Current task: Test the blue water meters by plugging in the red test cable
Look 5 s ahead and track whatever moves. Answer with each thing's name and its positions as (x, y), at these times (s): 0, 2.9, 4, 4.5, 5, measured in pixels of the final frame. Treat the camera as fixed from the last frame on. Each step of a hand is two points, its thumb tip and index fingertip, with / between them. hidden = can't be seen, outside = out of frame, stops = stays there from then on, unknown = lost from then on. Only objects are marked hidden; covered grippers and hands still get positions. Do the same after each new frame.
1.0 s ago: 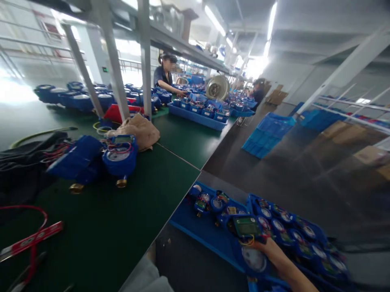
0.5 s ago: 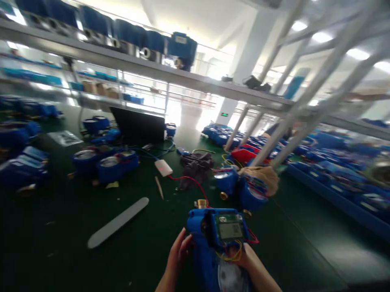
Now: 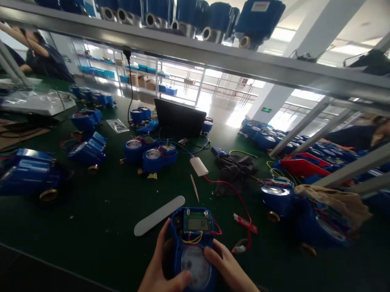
blue water meter with exposed LCD board: (194, 247) (195, 252) (203, 247) (203, 249) (189, 255)
red-handled cutting pliers: hidden (294, 245) (231, 209) (230, 200) (222, 209)
left hand: (185, 266)/(168, 221) (182, 236)/(184, 237) (195, 229)/(200, 214) (198, 218)/(203, 224) (181, 245)/(184, 239)
right hand: (207, 246)/(197, 236) (295, 263)/(294, 289) (212, 214)/(232, 227) (210, 209)/(229, 218) (207, 216)/(217, 224)

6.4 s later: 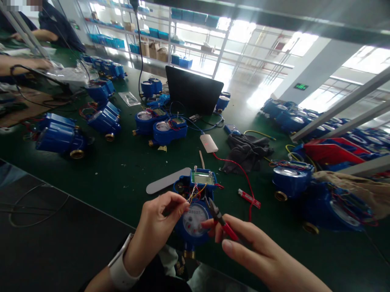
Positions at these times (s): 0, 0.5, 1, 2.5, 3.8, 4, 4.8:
red-handled cutting pliers: (223, 224) (213, 221) (216, 223) (214, 176) stops
red test cable with connector: (246, 176) (246, 176) (246, 176) (251, 177) (250, 159) (247, 157) (246, 158)
left hand: (186, 205)/(186, 206) (187, 207)/(186, 211) (186, 207)/(185, 212) (175, 200)/(173, 196) (199, 196)/(198, 174) (201, 196)/(200, 174) (201, 196)/(200, 176)
right hand: (221, 241)/(211, 224) (211, 232)/(210, 244) (210, 230)/(216, 242) (253, 206)/(253, 207) (222, 196)/(221, 188) (220, 200)/(218, 192) (220, 200)/(218, 193)

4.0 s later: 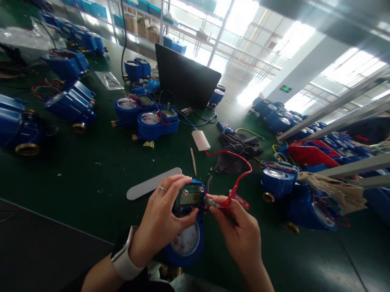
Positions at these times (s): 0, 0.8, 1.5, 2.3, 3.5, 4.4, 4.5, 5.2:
red test cable with connector: (250, 166) (249, 165) (247, 160) (235, 153) (242, 160) (249, 169) stops

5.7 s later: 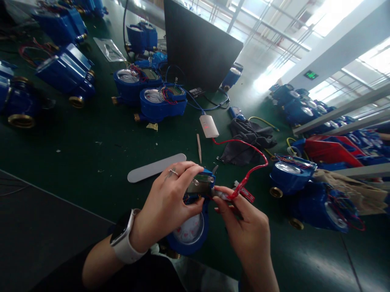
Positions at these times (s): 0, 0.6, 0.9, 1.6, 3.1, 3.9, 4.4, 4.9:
red test cable with connector: (266, 160) (268, 163) (268, 165) (268, 165) (266, 168) (264, 162) stops

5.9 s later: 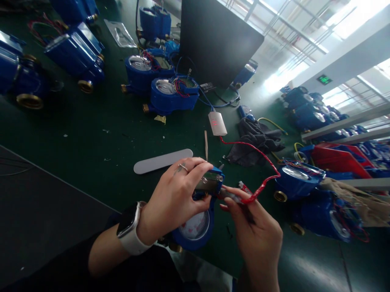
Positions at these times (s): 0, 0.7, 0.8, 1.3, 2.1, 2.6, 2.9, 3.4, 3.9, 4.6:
red test cable with connector: (277, 172) (277, 170) (273, 165) (273, 166) (276, 170) (277, 170) (276, 170) (276, 169) (275, 170) (271, 166)

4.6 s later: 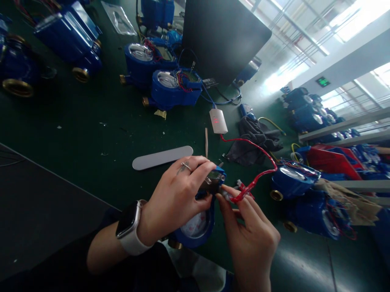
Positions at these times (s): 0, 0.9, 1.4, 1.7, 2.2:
red test cable with connector: (275, 166) (288, 181) (310, 192) (320, 198) (324, 194)
left hand: (209, 190)/(215, 166) (207, 189)/(214, 160) (264, 242)/(247, 235) (260, 242)/(227, 241) (158, 142)/(145, 172)
right hand: (224, 197)/(221, 190) (239, 204)/(239, 195) (266, 234)/(255, 222) (264, 248)/(248, 231) (280, 219)/(261, 207)

